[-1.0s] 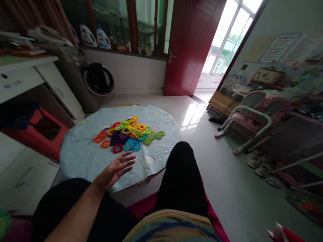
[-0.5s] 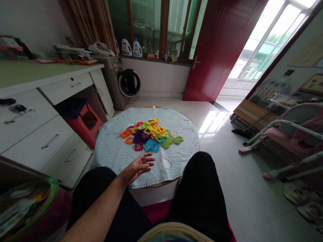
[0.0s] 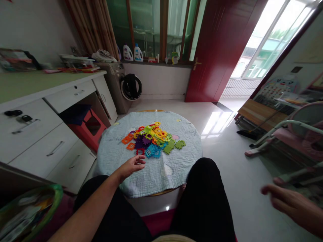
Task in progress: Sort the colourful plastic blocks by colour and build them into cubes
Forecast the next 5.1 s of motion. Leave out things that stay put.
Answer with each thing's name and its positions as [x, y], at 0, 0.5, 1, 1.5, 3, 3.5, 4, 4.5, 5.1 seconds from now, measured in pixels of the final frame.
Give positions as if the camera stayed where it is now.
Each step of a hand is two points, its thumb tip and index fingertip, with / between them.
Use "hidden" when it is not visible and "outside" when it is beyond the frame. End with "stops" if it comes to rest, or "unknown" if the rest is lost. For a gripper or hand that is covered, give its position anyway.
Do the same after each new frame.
pile of colourful plastic blocks: [150, 139] [150, 139] [151, 139] [150, 139] [146, 148] [148, 149] stops
left hand: [145, 166]/[146, 159] [135, 146]/[134, 142] [136, 139]/[134, 136] [145, 142]/[144, 138] [143, 138]/[140, 133] [139, 140]/[138, 138] [145, 144]/[145, 138] [138, 138]/[137, 140] [138, 143]/[135, 139]

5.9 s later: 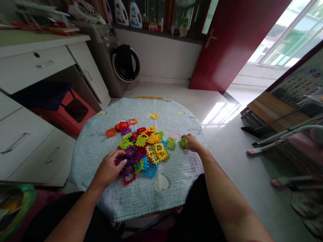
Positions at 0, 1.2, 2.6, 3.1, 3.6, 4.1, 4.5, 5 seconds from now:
green plastic block: [183, 143] [183, 143] [186, 130] stops
green lattice block: hidden hidden [181, 143] [187, 130] stops
left hand: [126, 159]/[125, 155] [125, 151]/[123, 146] [125, 151]/[124, 144] [125, 150]/[123, 145] [127, 145]/[126, 140] [126, 143]/[125, 138] [128, 144]/[125, 139] [129, 150]/[130, 141]
right hand: [188, 147]/[181, 139] [184, 148]/[184, 140] [183, 148]/[181, 141] [187, 133]/[188, 127] [186, 134]/[187, 127] [187, 133]/[187, 125] [176, 142]/[174, 136] [171, 149]/[169, 141]

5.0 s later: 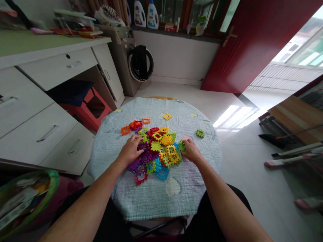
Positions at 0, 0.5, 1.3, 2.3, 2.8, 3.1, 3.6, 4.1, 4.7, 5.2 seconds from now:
green plastic block: [200, 134] [200, 134] [200, 134] [200, 134] [200, 134] [200, 134] [199, 133] [196, 126] stops
green lattice block: [200, 133] [200, 133] [200, 133] [200, 133] [200, 133] [200, 133] [199, 132] [196, 125] stops
solid yellow block: [167, 140] [167, 140] [173, 137] [184, 123] [185, 123] [185, 123] [185, 123] [185, 123] [184, 123] [181, 123]
left hand: [143, 150]/[144, 141] [139, 147]/[140, 143] [136, 144]/[139, 137] [139, 143]/[139, 137] [141, 143]/[140, 137] [141, 144]/[140, 137] [141, 144]/[140, 137] [142, 144]/[140, 138] [140, 144]/[138, 137] [143, 145]/[141, 137]
right hand: [183, 152]/[182, 144] [182, 150]/[182, 142] [173, 141]/[174, 134] [185, 126]/[185, 123] [189, 130]/[188, 126] [189, 137]/[187, 135] [200, 136]/[199, 127] [197, 130]/[195, 122] [185, 126]/[184, 119] [176, 122]/[175, 116]

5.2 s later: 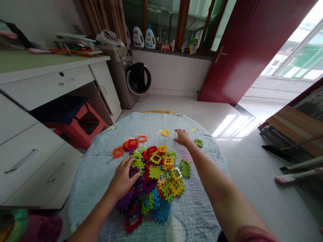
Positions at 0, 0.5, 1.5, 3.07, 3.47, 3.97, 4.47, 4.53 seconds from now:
pile of colourful plastic blocks: [151, 182] [151, 182] [151, 182] [147, 183] [147, 185] [147, 187] [150, 186] [150, 186]
yellow lattice block: [166, 133] [164, 134] [183, 140] [177, 139] stops
left hand: [138, 171]/[136, 160] [140, 174]/[139, 161] [140, 175]/[139, 161] [121, 158]/[119, 154] [133, 167]/[134, 160] [141, 186]/[138, 159] [139, 177]/[141, 162] [143, 181]/[145, 164]
right hand: [176, 139]/[175, 132] [165, 136]/[165, 135] [185, 144]/[183, 135] [121, 167]/[122, 163] [154, 152]/[151, 151] [153, 173]/[148, 171] [162, 184]/[156, 173] [158, 191]/[152, 176]

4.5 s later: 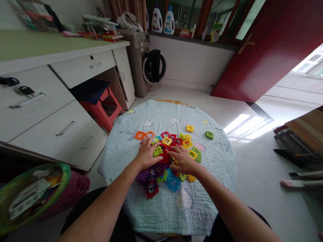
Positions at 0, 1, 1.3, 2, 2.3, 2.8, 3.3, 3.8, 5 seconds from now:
red frame block: hidden [175, 147] [175, 147] [176, 147] [176, 142] [176, 126] stops
right hand: [172, 167]/[167, 154] [182, 154]/[180, 149] [192, 160]/[189, 160] [176, 152]/[175, 150] [179, 145]/[175, 145] [177, 125]/[175, 123] [175, 129]/[174, 124] [190, 131]/[187, 123] [165, 140]/[162, 134]

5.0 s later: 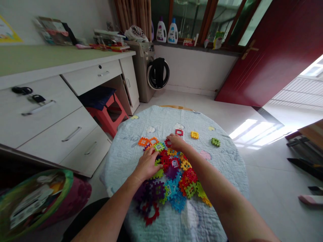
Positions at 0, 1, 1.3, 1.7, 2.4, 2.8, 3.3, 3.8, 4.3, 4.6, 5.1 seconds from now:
red frame block: [169, 143] [179, 131] stops
red frame block: [189, 156] [189, 156] [189, 156] [189, 156] [188, 156] [191, 150] [191, 154] [191, 152] [180, 130] stops
left hand: [162, 165]/[160, 156] [163, 164]/[161, 157] [163, 164]/[161, 156] [163, 168]/[162, 156] [159, 160]/[160, 155] [161, 162]/[162, 156] [161, 163]/[162, 156] [161, 154]/[162, 153] [159, 150]/[160, 147] [156, 148]/[157, 145] [158, 150]/[158, 146]
right hand: [169, 148]/[166, 140] [181, 135]/[179, 131] [181, 136]/[178, 129] [195, 136]/[195, 128] [189, 158]/[186, 157] [193, 149]/[189, 147] [189, 157]/[189, 150] [191, 156]/[189, 146] [181, 134]/[179, 127] [180, 135]/[177, 128] [178, 147]/[180, 141]

